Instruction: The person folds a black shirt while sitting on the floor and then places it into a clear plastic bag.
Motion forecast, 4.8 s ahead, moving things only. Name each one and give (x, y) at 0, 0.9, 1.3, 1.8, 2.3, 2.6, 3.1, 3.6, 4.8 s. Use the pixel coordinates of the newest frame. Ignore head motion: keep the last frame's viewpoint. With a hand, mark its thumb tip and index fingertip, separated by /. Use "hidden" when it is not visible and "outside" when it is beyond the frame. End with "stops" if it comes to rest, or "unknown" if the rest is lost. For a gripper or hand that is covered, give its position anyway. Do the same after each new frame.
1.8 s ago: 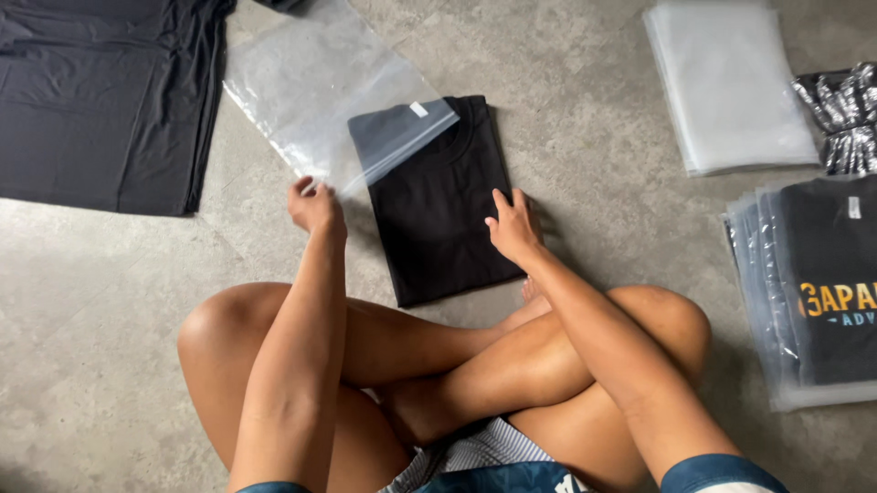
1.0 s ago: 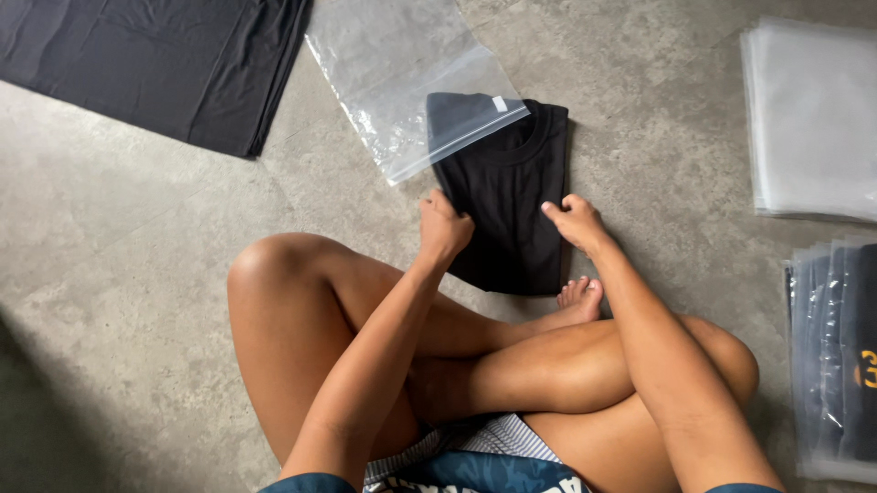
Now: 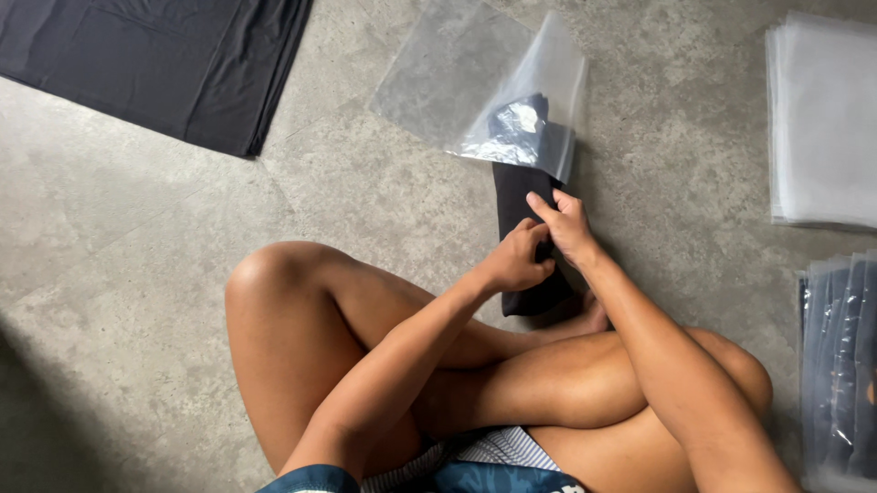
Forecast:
folded black shirt: (529, 205) (561, 223) (589, 214) (546, 235) (520, 238) (531, 210) (537, 205) (566, 190) (570, 185)
clear plastic zip bag: (482, 89) (482, 89) (410, 73) (420, 89) (447, 91) (522, 122) (569, 138) (581, 175) (584, 174)
left hand: (551, 261)/(550, 243) (455, 154)/(456, 128) (465, 169)/(466, 166) (478, 160)/(471, 162) (503, 157)/(494, 161) (553, 210)/(540, 210) (532, 169)/(514, 164) (538, 230)/(515, 221) (536, 251)/(552, 219)
right hand: (537, 193)/(535, 204) (568, 199)/(565, 172) (584, 196)/(599, 157) (550, 217)/(551, 183) (516, 234)/(502, 208) (528, 220)/(517, 199) (538, 211)/(541, 181) (575, 164)/(589, 141) (589, 188)/(577, 171)

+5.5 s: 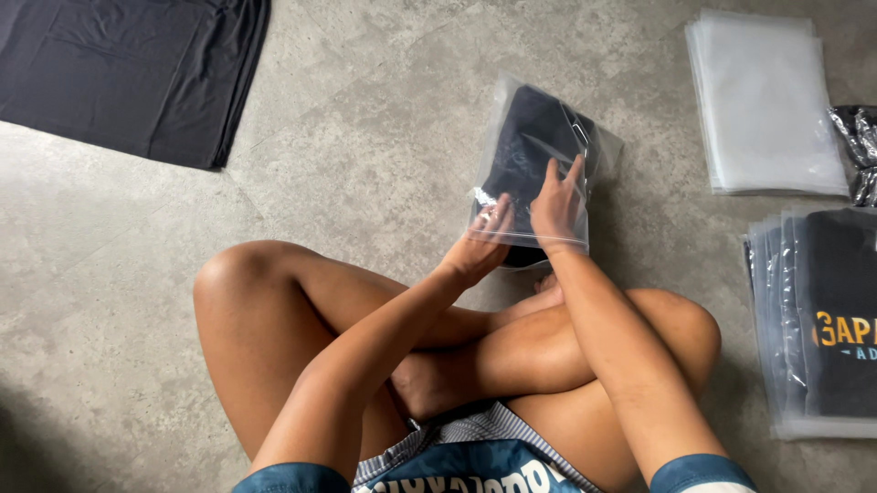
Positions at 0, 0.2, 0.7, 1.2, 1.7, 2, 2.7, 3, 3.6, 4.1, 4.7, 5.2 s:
folded black shirt: (534, 175) (533, 178) (517, 178) (514, 182) (518, 169) (515, 174) (508, 170) (507, 174) (514, 168) (516, 164) (512, 161) (521, 152)
clear plastic zip bag: (540, 164) (539, 167) (523, 172) (519, 180) (528, 163) (530, 161) (514, 172) (509, 174) (513, 170) (515, 168) (511, 164) (521, 155)
left hand: (508, 239)/(517, 218) (506, 239)/(517, 218) (474, 233)/(468, 210) (504, 230)/(495, 187) (510, 173)/(508, 129) (513, 142)/(502, 111) (529, 137)/(514, 112) (535, 153)/(535, 121) (554, 138)/(544, 101) (564, 121)/(546, 75) (565, 122)/(546, 79) (485, 188)/(481, 147)
right hand: (543, 202)/(554, 163) (538, 194)/(552, 164) (507, 245)/(518, 199) (451, 250)/(463, 243) (460, 193)/(456, 184) (477, 175)/(464, 171) (624, 141)/(628, 162) (603, 131)/(597, 140) (615, 131)/(604, 132) (612, 133)/(609, 140) (605, 148)/(610, 152) (584, 104)/(590, 103)

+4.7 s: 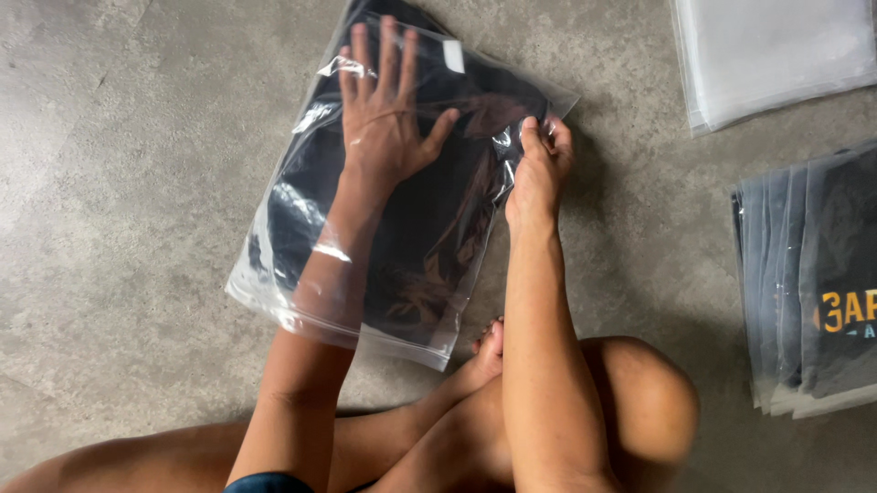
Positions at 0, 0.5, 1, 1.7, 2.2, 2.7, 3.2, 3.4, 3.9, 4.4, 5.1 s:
folded black shirt: (397, 178) (391, 232) (364, 289) (333, 287) (319, 273) (303, 246) (291, 208) (296, 199) (304, 199) (301, 196) (315, 214)
clear plastic zip bag: (397, 185) (402, 187) (384, 201) (383, 205) (366, 198) (355, 189) (345, 172) (347, 173) (349, 176) (349, 172) (359, 184)
left hand: (459, 106)/(407, 31) (365, 249)/(333, 194) (357, 278)/(308, 242) (375, 301)/(331, 255) (381, 299)/(342, 251) (384, 308)/(354, 259) (377, 304)/(350, 252) (379, 305)/(359, 252) (376, 306)/(371, 262) (370, 308)/(366, 262) (360, 294)/(352, 260)
right hand: (534, 117)/(544, 112) (462, 167)/(471, 166) (375, 308)/(387, 287) (391, 222)/(415, 186) (343, 219)/(347, 175) (319, 166)/(336, 111) (317, 98)/(319, 38) (304, 82)/(295, 35) (275, 117)/(245, 56) (252, 115)/(200, 53) (247, 108)/(243, 54)

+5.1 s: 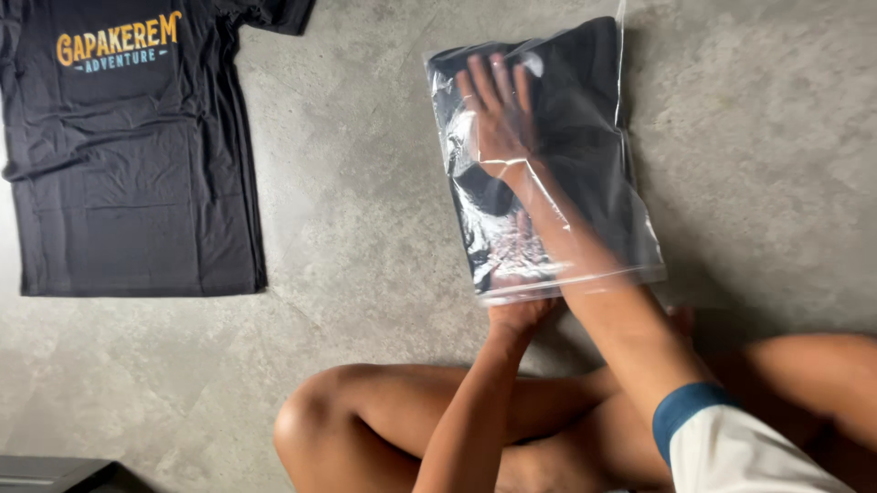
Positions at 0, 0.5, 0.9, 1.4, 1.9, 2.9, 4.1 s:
folded black shirt: (540, 157) (567, 239) (576, 261) (585, 244) (551, 351) stops
clear plastic zip bag: (541, 162) (540, 158) (541, 156) (541, 146) (540, 146) (543, 190) (550, 205)
left hand: (534, 258)/(531, 227) (559, 273)/(547, 241) (541, 289)/(511, 243) (542, 288)/(544, 245) (513, 302)/(503, 286) (490, 340)/(483, 296) (476, 349)/(476, 305)
right hand: (460, 108)/(463, 69) (557, 209)/(579, 168) (566, 228)/(584, 188) (568, 214)/(585, 170) (661, 229)/(665, 242) (520, 315)/(512, 301) (514, 315)/(502, 299)

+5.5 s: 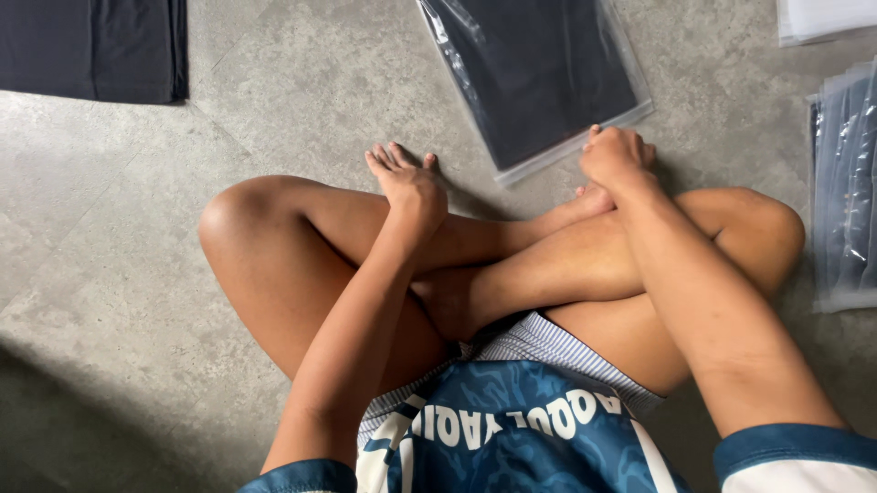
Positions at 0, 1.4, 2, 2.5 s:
folded black shirt: (537, 68) outside (496, 52) (512, 48)
clear plastic zip bag: (539, 74) (488, 21) (481, 69) (485, 83)
left hand: (441, 171)/(424, 157) (487, 175)/(510, 126) (413, 58)/(404, 42) (356, 116)/(338, 112)
right hand: (588, 141)/(587, 136) (599, 92)/(613, 90) (620, 56)/(644, 58) (556, 70)/(583, 39)

